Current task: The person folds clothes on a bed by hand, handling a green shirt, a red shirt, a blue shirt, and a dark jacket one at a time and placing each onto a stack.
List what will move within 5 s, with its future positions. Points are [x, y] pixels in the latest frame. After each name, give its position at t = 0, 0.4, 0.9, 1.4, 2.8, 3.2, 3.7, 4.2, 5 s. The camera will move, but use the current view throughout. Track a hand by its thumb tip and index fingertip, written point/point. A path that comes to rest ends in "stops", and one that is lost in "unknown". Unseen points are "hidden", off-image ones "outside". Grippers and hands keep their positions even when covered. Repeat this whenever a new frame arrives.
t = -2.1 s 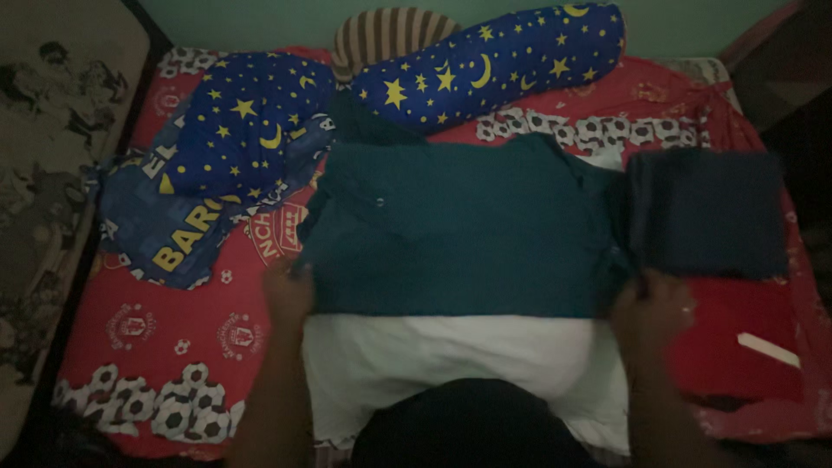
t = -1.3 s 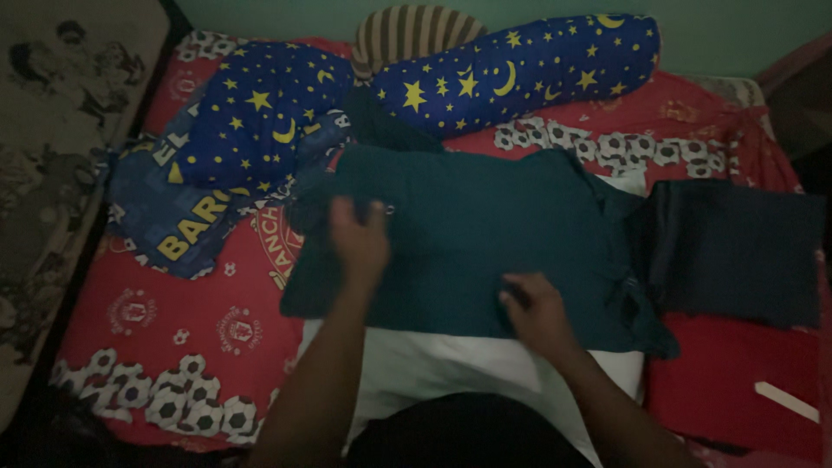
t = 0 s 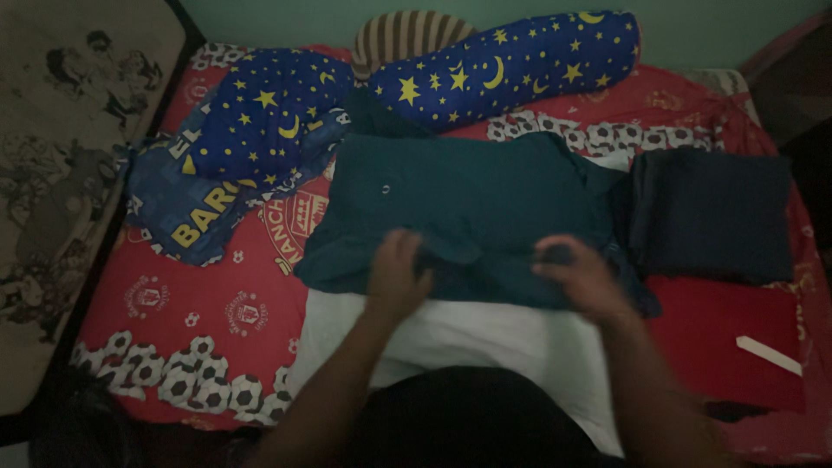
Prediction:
left hand: [429, 273]/[420, 238] [377, 251]/[374, 243] [351, 275]/[352, 261] [297, 255]/[296, 239] [407, 230]/[393, 215] [385, 213]/[368, 199] [354, 151]/[336, 148] [329, 130]/[328, 137] [329, 231]/[311, 225]
right hand: [537, 268]/[538, 251] [656, 247]/[667, 242] [606, 298]/[620, 258] [699, 220]/[736, 196] [643, 251]/[644, 245] [578, 219]/[589, 193] [580, 158]/[596, 145] [613, 130]/[614, 132] [627, 277]/[623, 263]

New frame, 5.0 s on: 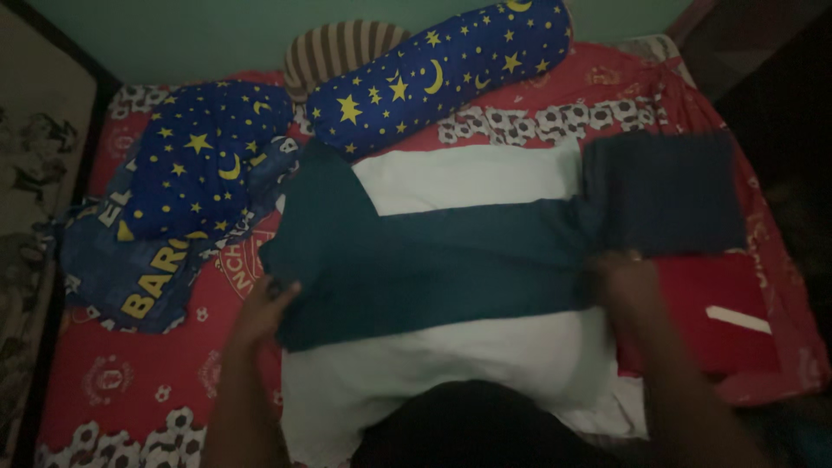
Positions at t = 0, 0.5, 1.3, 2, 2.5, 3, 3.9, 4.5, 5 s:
dark green shirt: [435, 265] [427, 273] [418, 278] [419, 289] [420, 274] [409, 280] [436, 278] [429, 278] [428, 277]
left hand: [292, 286]/[273, 279] [256, 285]/[262, 271] [291, 280]/[277, 286] [326, 345]/[324, 337] [325, 367]/[325, 357] [299, 323]/[294, 313] [297, 313]/[287, 317] [268, 316]/[269, 316] [274, 240]/[268, 241]
right hand: [602, 278]/[595, 264] [554, 299]/[557, 275] [462, 321]/[470, 287] [372, 307]/[321, 281] [304, 286]/[321, 271] [425, 235]/[426, 238] [487, 284]/[467, 262] [569, 299]/[558, 278] [579, 264]/[587, 251]

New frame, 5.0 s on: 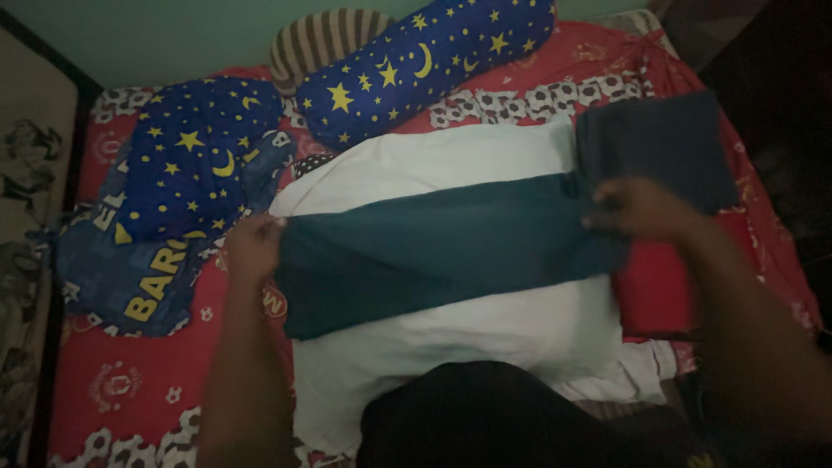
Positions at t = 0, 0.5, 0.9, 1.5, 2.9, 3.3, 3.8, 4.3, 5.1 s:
dark green shirt: [439, 247] [441, 244] [446, 244] [441, 240] [412, 244] [505, 225] [437, 256] [420, 262] [284, 284]
left hand: [284, 219]/[277, 221] [398, 272]/[386, 245] [351, 285]/[353, 267] [405, 292]/[408, 282] [412, 284]/[388, 252] [477, 267]/[460, 241] [439, 270]/[419, 249] [379, 272]/[360, 260] [250, 381]/[294, 361]
right hand: [589, 224]/[596, 212] [582, 182]/[582, 168] [593, 222]/[629, 201] [582, 225]/[598, 226] [501, 242]/[498, 236] [640, 202]/[642, 185] [472, 309]/[460, 282] [476, 270]/[494, 228] [269, 311]/[266, 293]

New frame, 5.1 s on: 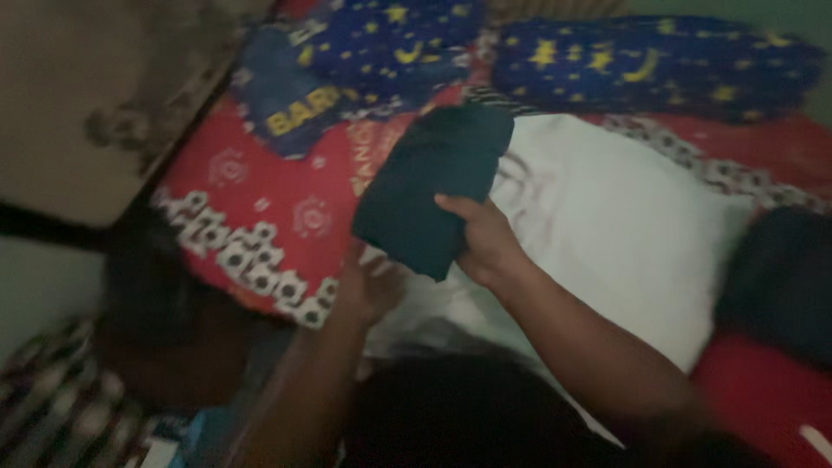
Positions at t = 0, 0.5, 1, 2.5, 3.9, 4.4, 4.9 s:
dark green shirt: [432, 186] [305, 254] [299, 248] stops
red football jersey: [767, 396] hidden hidden [794, 438] [619, 297] [608, 294] [633, 294]
left hand: [349, 241]/[382, 252] [262, 255]/[272, 246] [273, 293]/[253, 295] [704, 392]/[690, 365] [489, 284]/[483, 252] [429, 187]/[425, 184] [513, 203]/[502, 188]
right hand: [444, 197]/[434, 182] [305, 262]/[311, 251] [344, 286]/[344, 289] outside [600, 341]/[654, 326] [602, 315]/[649, 307] [577, 278]/[592, 255]

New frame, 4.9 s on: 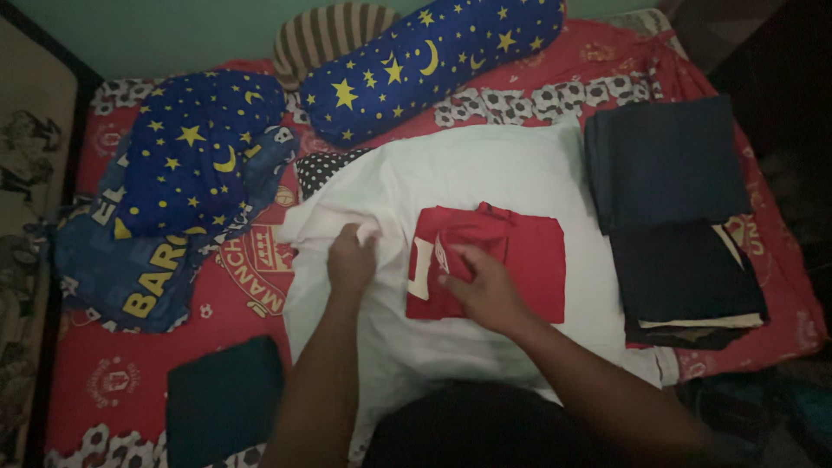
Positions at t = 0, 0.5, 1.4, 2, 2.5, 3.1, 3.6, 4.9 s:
red football jersey: [489, 264] [487, 258] [445, 270] [460, 273] [462, 272] [457, 247] [457, 224] [465, 244]
left hand: [374, 238]/[359, 230] [364, 255]/[354, 231] [296, 303]/[274, 306] [430, 325]/[417, 282] [382, 275]/[378, 275] [278, 171]/[283, 169] [388, 209]/[375, 186] [384, 342]/[376, 335]
right hand: [444, 279]/[445, 249] [416, 264]/[407, 233] [591, 246]/[595, 244] [496, 305]/[493, 260] [511, 264]/[520, 253] [588, 179]/[578, 167] [545, 190]/[548, 172] [563, 342]/[567, 333]

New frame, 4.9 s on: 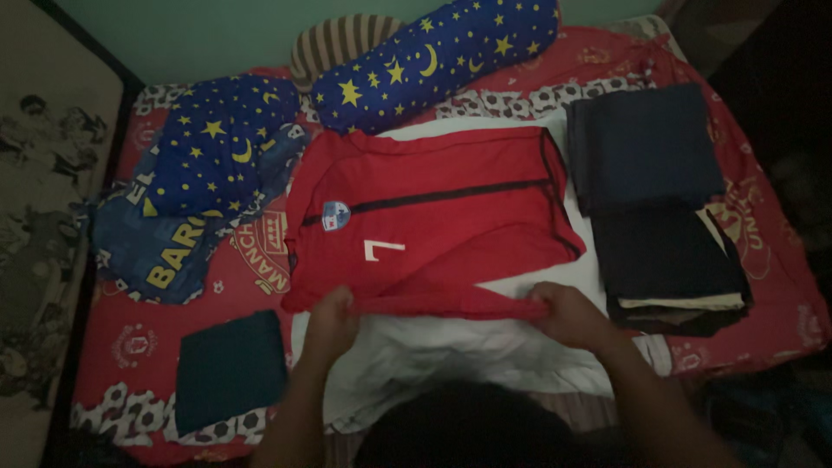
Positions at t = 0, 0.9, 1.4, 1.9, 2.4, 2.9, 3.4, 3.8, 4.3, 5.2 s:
red football jersey: [435, 221] [430, 219] [426, 215] [434, 245] [436, 213] [427, 209] [423, 210] [426, 209] [425, 206] [430, 211]
left hand: [358, 313]/[351, 306] [318, 309]/[283, 314] [376, 300]/[358, 290] [339, 382]/[353, 365] [301, 232]/[299, 193] [346, 207]/[334, 188] [365, 269]/[349, 241] [334, 279]/[327, 261] [328, 261]/[322, 265] [395, 297]/[383, 278]
right hand: [526, 314]/[531, 306] [515, 226]/[509, 190] [554, 255]/[551, 241] [565, 336]/[559, 327] [578, 217]/[577, 211] [486, 236]/[493, 209] [520, 201]/[523, 203] [520, 228]/[549, 204] [528, 208]/[535, 211] [522, 229]/[539, 193]

